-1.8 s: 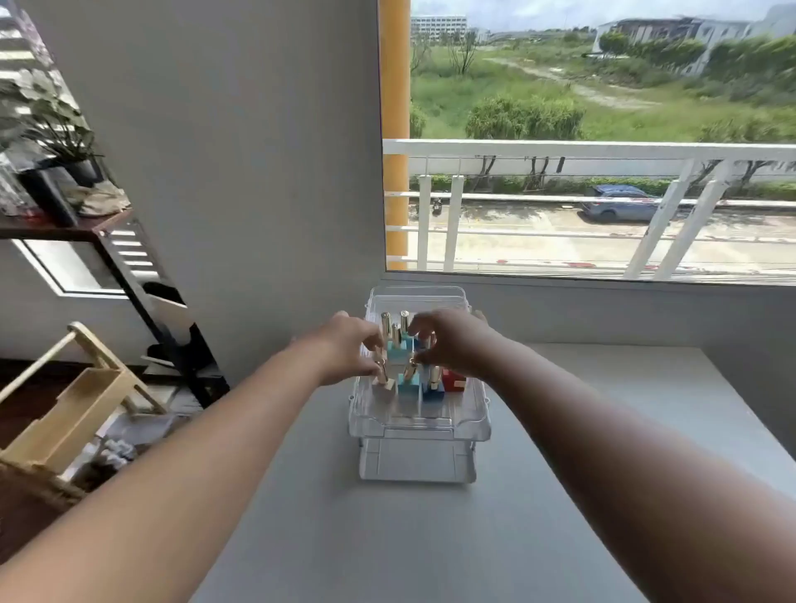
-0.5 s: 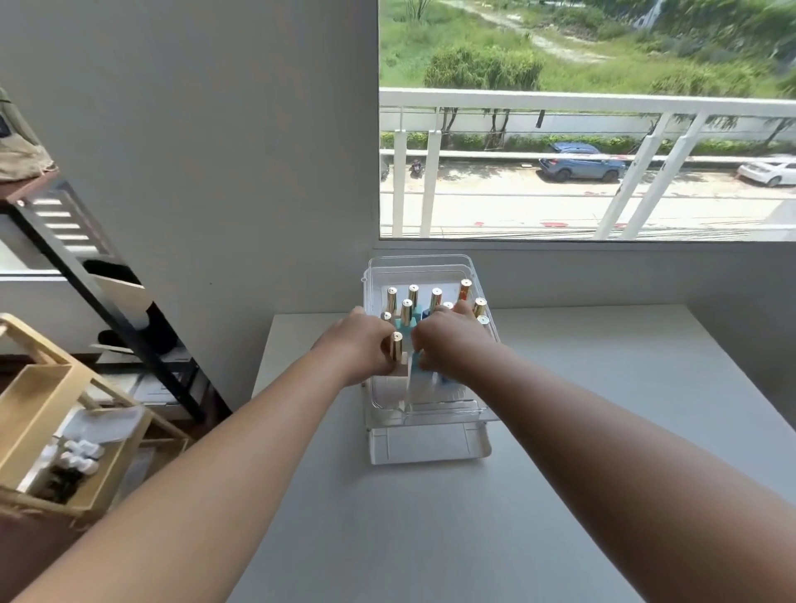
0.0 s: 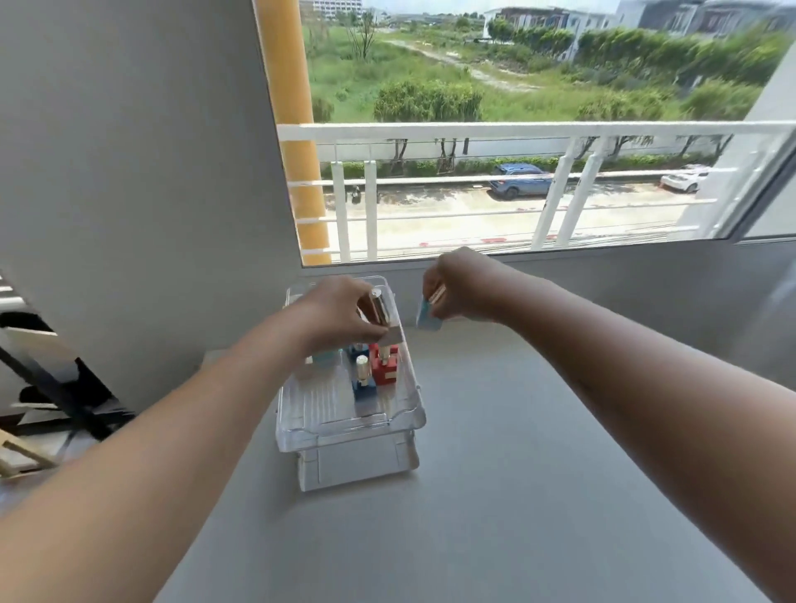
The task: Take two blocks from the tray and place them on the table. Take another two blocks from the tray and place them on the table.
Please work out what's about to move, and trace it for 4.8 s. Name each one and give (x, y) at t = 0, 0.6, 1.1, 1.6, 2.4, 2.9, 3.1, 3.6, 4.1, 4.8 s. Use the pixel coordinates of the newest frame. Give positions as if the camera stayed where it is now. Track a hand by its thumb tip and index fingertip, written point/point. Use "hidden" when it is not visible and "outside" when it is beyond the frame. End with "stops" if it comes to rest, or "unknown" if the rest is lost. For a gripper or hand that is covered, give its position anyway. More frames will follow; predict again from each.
beige nail polish bottle with gold cap: (388, 328) (506, 417) (493, 464) (490, 472) stops
teal nail polish bottle with gold cap: (429, 313) (533, 412) (519, 461) (520, 470) stops
dark blue nail polish bottle with gold cap: (363, 383) (363, 383) (363, 383) (363, 383) (363, 383) (364, 377) (360, 363) (507, 323) (632, 391) (609, 467)
red nail polish bottle with gold cap: (386, 369) (386, 369) (386, 369) (386, 369) (386, 369) (383, 368) (387, 353) (544, 318) (665, 394) (632, 468)
left hand: (387, 335)/(380, 325) (507, 424)/(507, 417) (499, 468)/(493, 462) (498, 475)/(491, 456) (357, 386)/(345, 372) (366, 389)/(359, 381) (363, 374)/(355, 364) (508, 329)/(505, 321) (632, 400)/(626, 396) (609, 480)/(608, 473)
right hand: (433, 313)/(425, 301) (548, 408)/(532, 398) (540, 455)/(530, 450) (531, 475)/(515, 444) (392, 362)/(389, 347) (381, 364)/(386, 355) (387, 351)/(390, 342) (552, 317)/(551, 306) (677, 396)/(679, 391) (640, 468)/(648, 469)

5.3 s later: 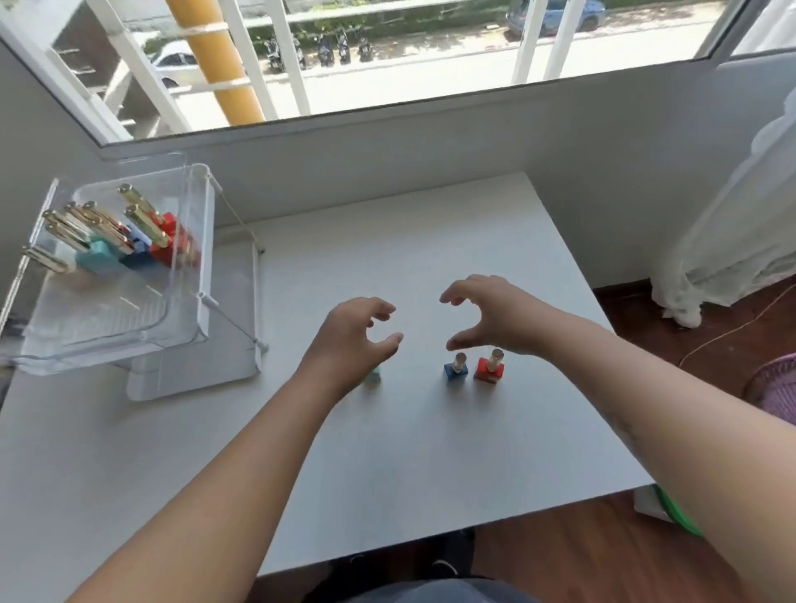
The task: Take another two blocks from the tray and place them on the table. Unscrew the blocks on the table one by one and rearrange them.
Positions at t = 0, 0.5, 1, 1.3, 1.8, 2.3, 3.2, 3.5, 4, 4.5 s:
beige nail polish bottle with gold cap: (333, 376) (333, 376) (333, 374) (315, 365) (322, 352) (316, 360) (274, 385) (274, 382) (280, 392) (306, 373)
left hand: (399, 337)/(395, 311) (313, 394)/(307, 367) (332, 377)/(331, 372) (313, 366)/(309, 362) (318, 355)/(314, 348) (311, 367)/(308, 354) (257, 391)/(259, 381) (256, 389)/(259, 379) (263, 396)/(266, 386) (274, 419)/(271, 396)
right hand: (445, 346)/(440, 300) (337, 356)/(334, 335) (324, 357)/(321, 355) (317, 330)/(312, 325) (308, 318)/(298, 306) (303, 329)/(297, 324) (254, 354)/(270, 362) (259, 356)/(254, 342) (275, 368)/(264, 367) (297, 360)/(293, 357)

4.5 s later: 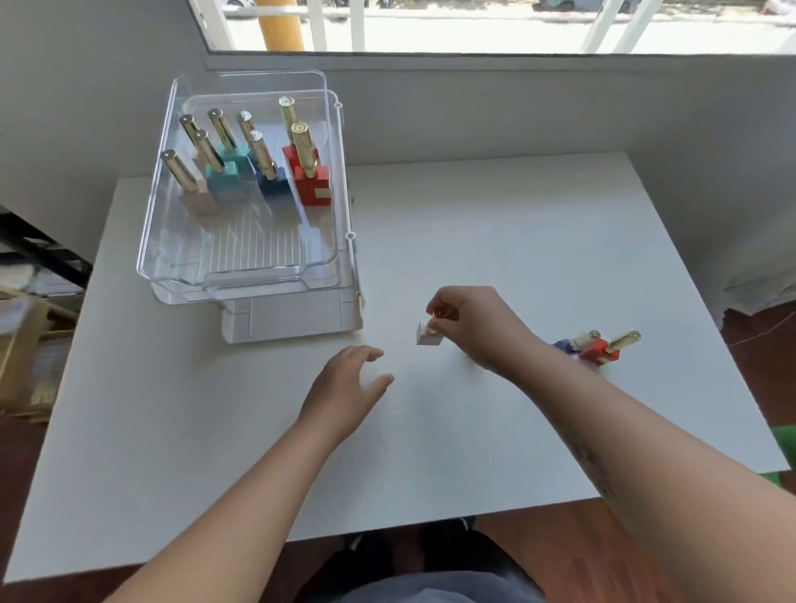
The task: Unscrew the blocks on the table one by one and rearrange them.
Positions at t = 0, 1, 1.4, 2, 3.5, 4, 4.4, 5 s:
teal nail polish bottle with gold cap: (476, 339) (476, 339) (478, 339) (502, 365) (465, 363) (525, 355) (565, 349) (560, 337)
left hand: (391, 377)/(382, 353) (465, 389)/(459, 361) (480, 347)/(474, 324) (498, 378)/(502, 360) (466, 370)/(469, 355) (525, 363)/(526, 349) (565, 354)/(567, 341) (558, 342)/(556, 329)
right hand: (436, 319)/(430, 315) (498, 432)/(507, 386) (504, 439)/(515, 391) (522, 335)/(511, 312) (480, 321)/(476, 297) (544, 314)/(537, 304) (576, 309)/(570, 303) (558, 293)/(560, 287)

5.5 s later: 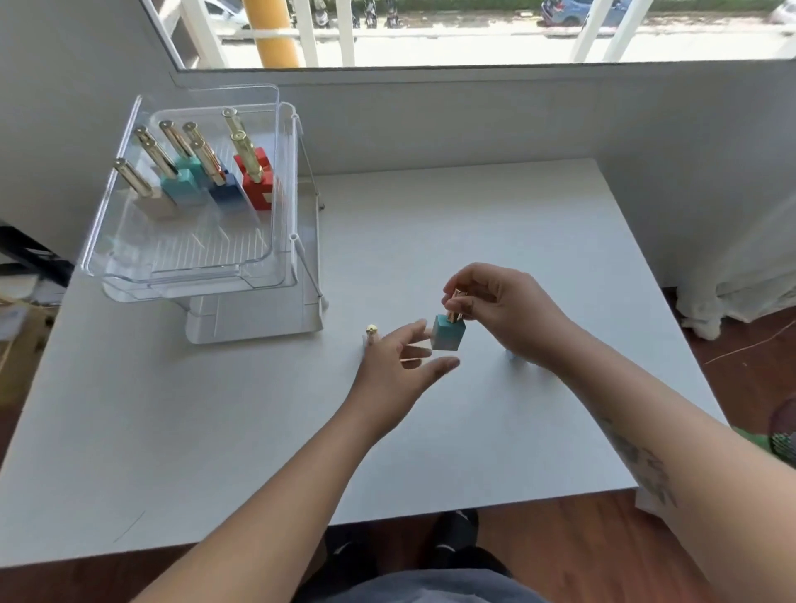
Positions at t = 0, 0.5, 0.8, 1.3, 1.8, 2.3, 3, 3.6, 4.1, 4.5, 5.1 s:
teal nail polish bottle with gold cap: (448, 329) (422, 339) (427, 332) stops
dark blue nail polish bottle with gold cap: (524, 348) (524, 348) (524, 348) (524, 348) (527, 347) (507, 358) (484, 369) (491, 364) (497, 358) (497, 352) (470, 335)
left hand: (451, 355)/(436, 325) (342, 423)/(328, 383) (371, 425)/(365, 390) (503, 380)/(493, 349) (528, 356)/(525, 347) (504, 366)/(503, 354) (482, 374)/(479, 361) (493, 366)/(488, 355) (499, 361)/(492, 348) (495, 354)/(491, 342) (393, 414)/(383, 382)
right hand: (456, 303)/(448, 299) (424, 330)/(418, 324) (444, 368)/(448, 338) (534, 435)/(540, 398) (535, 432)/(541, 395) (527, 322)/(520, 294) (486, 330)/(497, 326) (508, 326)/(497, 301) (501, 317)/(511, 315) (504, 313)/(501, 306) (478, 321)/(469, 314)

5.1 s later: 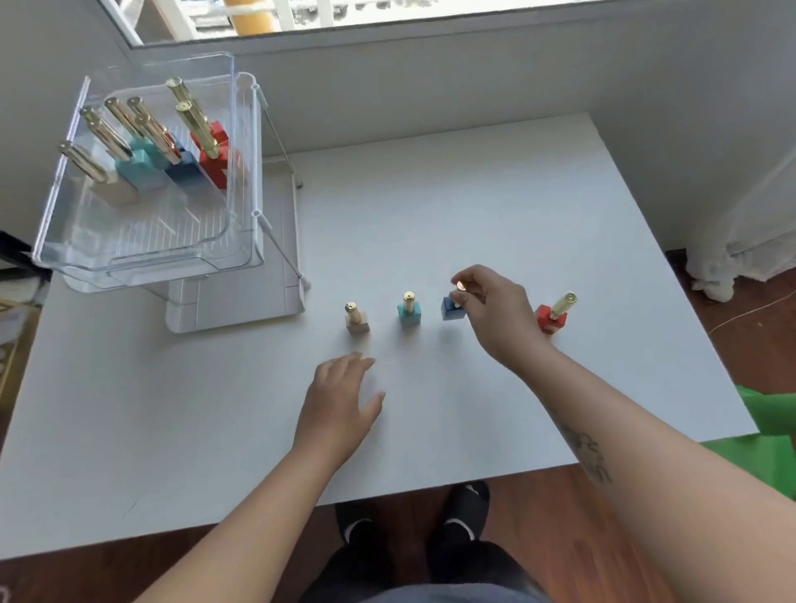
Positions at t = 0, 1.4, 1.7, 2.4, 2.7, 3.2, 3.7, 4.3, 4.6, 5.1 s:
red nail polish bottle with gold cap: (550, 318) (550, 318) (549, 318) (480, 336) (458, 340) (455, 332) (460, 323) (490, 304) (505, 305) (503, 317)
left hand: (380, 392)/(369, 360) (544, 327)/(543, 301) (543, 324)/(543, 318) (478, 339)/(476, 325) (454, 345)/(453, 330) (452, 338)/(451, 323) (457, 328)/(456, 311) (488, 308)/(483, 294) (501, 313)/(495, 298) (412, 379)/(408, 364)
right hand: (460, 291)/(451, 284) (537, 408)/(545, 368) (537, 410)/(542, 370) (505, 281)/(493, 268) (460, 290)/(472, 275) (465, 274)/(463, 254) (469, 270)/(473, 261) (498, 245)/(486, 225) (515, 255)/(507, 250) (510, 301)/(502, 297)

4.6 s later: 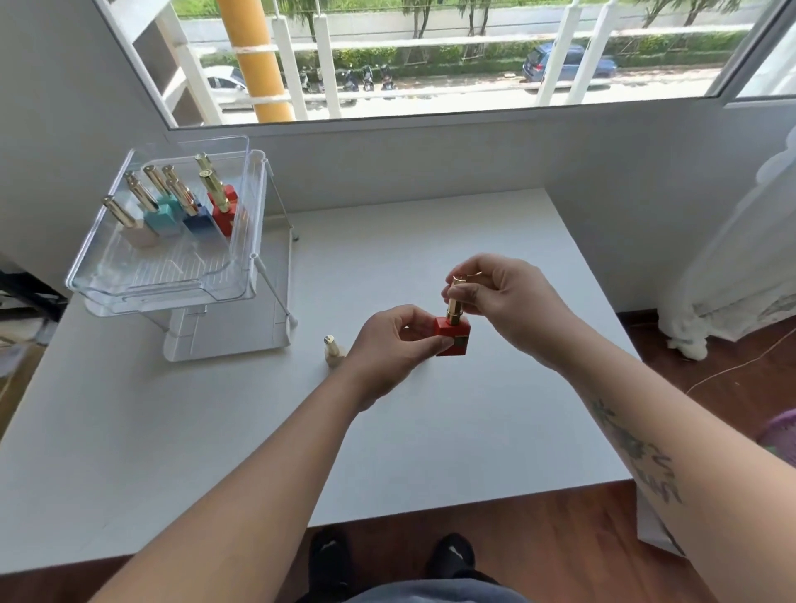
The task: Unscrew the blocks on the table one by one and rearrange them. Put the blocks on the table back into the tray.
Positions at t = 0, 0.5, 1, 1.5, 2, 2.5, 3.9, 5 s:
beige nail polish bottle with gold cap: (333, 353) (333, 353) (333, 353) (335, 352) (343, 346) (296, 257) hidden (129, 255)
teal nail polish bottle with gold cap: (384, 342) (384, 342) (384, 342) (379, 345) (378, 345) (330, 230) (157, 255) (157, 255)
red nail polish bottle with gold cap: (451, 333) (461, 350) (457, 347) (457, 347) (457, 347) (457, 347) hidden (459, 346)
left hand: (448, 339)/(444, 328) (380, 406)/(378, 393) (355, 407)/(342, 386) (334, 347)/(326, 331) (335, 338)/(337, 334) (285, 241)/(279, 230) (131, 205)/(122, 194) (424, 327)/(426, 324)
right hand: (456, 291)/(449, 286) (466, 337)/(459, 333) (453, 334)/(451, 307) (380, 331)/(380, 319) (380, 324)/(382, 323) (319, 192)/(328, 194) (172, 194)/(180, 189) (465, 336)/(470, 334)

